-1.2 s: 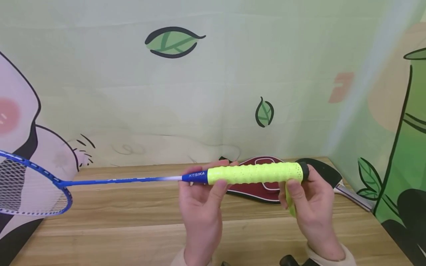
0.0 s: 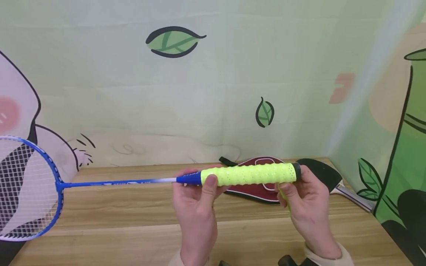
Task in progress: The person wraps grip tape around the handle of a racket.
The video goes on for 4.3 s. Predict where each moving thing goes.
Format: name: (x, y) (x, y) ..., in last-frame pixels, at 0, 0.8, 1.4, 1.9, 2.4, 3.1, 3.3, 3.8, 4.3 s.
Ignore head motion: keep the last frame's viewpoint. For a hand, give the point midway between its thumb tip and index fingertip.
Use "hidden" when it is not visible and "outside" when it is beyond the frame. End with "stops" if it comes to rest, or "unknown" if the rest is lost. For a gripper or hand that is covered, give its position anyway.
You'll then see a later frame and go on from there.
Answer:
blue badminton racket: (142, 182) (145, 179) (148, 176) (152, 181) (148, 189) (148, 209) (150, 209) (150, 209) (148, 204)
neon yellow grip tape: (249, 174) (251, 179) (256, 174) (253, 178) (249, 177) (252, 191) (254, 191) (255, 190) (250, 188)
left hand: (206, 169) (206, 170) (214, 167) (215, 170) (213, 172) (214, 172) (212, 172) (218, 171) (219, 179)
right hand: (271, 174) (273, 177) (278, 173) (280, 179) (274, 176) (275, 187) (276, 190) (275, 179) (270, 177)

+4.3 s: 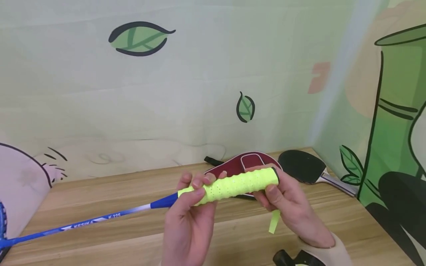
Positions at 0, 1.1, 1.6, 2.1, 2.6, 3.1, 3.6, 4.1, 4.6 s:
blue badminton racket: (116, 215) (109, 215) (109, 218) (110, 212) (109, 208) (109, 197) (103, 193) (117, 188) (119, 189)
neon yellow grip tape: (230, 186) (229, 185) (229, 188) (228, 181) (224, 181) (221, 183) (216, 182) (223, 175) (221, 175)
left hand: (195, 180) (199, 176) (198, 178) (205, 179) (200, 176) (197, 173) (192, 168) (199, 168) (196, 168)
right hand: (250, 173) (258, 180) (257, 176) (256, 177) (251, 174) (251, 182) (246, 171) (251, 168) (250, 161)

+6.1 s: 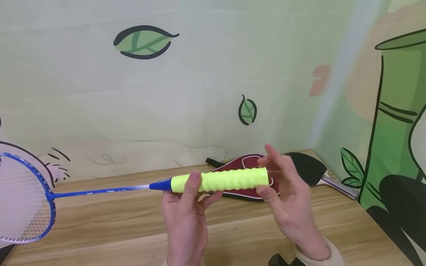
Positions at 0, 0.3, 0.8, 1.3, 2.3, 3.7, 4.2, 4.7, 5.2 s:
blue badminton racket: (120, 190) (120, 185) (120, 182) (114, 188) (121, 187) (111, 194) (109, 196) (113, 191) (114, 188)
left hand: (196, 169) (197, 168) (201, 172) (197, 171) (196, 170) (190, 170) (187, 171) (189, 172) (194, 171)
right hand: (252, 167) (254, 174) (257, 175) (252, 174) (252, 170) (259, 179) (258, 180) (263, 173) (259, 179)

